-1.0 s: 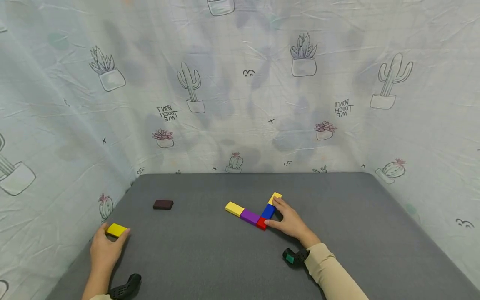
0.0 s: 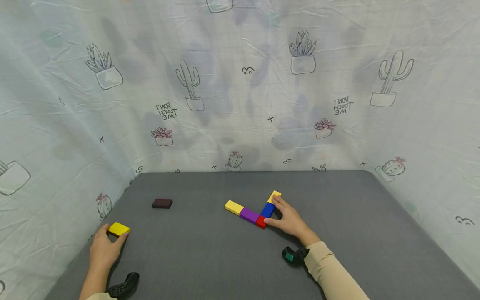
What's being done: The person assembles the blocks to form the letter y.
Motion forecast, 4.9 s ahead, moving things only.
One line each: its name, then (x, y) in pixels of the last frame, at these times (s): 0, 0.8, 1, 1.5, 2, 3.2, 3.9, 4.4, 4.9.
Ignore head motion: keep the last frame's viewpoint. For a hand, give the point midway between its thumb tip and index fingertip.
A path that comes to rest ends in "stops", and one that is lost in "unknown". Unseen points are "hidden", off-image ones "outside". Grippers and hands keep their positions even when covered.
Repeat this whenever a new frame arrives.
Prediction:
bright yellow block: (119, 229) (120, 230) (119, 230) (120, 228) (134, 224) (197, 225) (244, 239) (256, 238) (255, 236)
left hand: (109, 231) (112, 232) (111, 232) (111, 231) (127, 226) (196, 227) (245, 241) (256, 240) (254, 235)

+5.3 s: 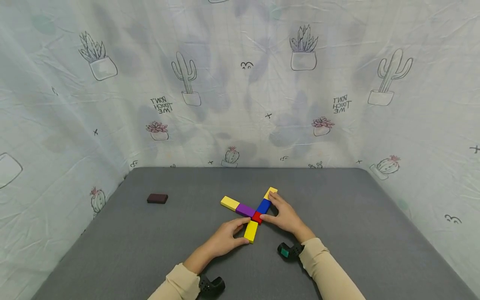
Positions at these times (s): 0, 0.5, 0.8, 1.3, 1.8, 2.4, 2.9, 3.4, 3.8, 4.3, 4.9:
left hand: (248, 231) (248, 230) (249, 230) (248, 230) (248, 230) (229, 217) (179, 198) (144, 202) (146, 202) (150, 201) (150, 201)

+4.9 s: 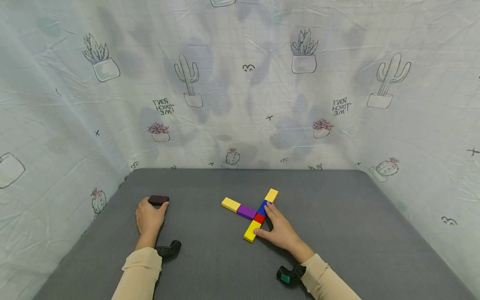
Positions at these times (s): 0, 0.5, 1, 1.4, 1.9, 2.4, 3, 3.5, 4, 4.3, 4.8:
dark brown block: (158, 200) (161, 200) (170, 199) (186, 201) (208, 207) (225, 227) (234, 245) (238, 248) (242, 249) stops
left hand: (151, 202) (154, 202) (164, 200) (180, 201) (203, 208) (222, 226) (232, 244) (237, 246) stops

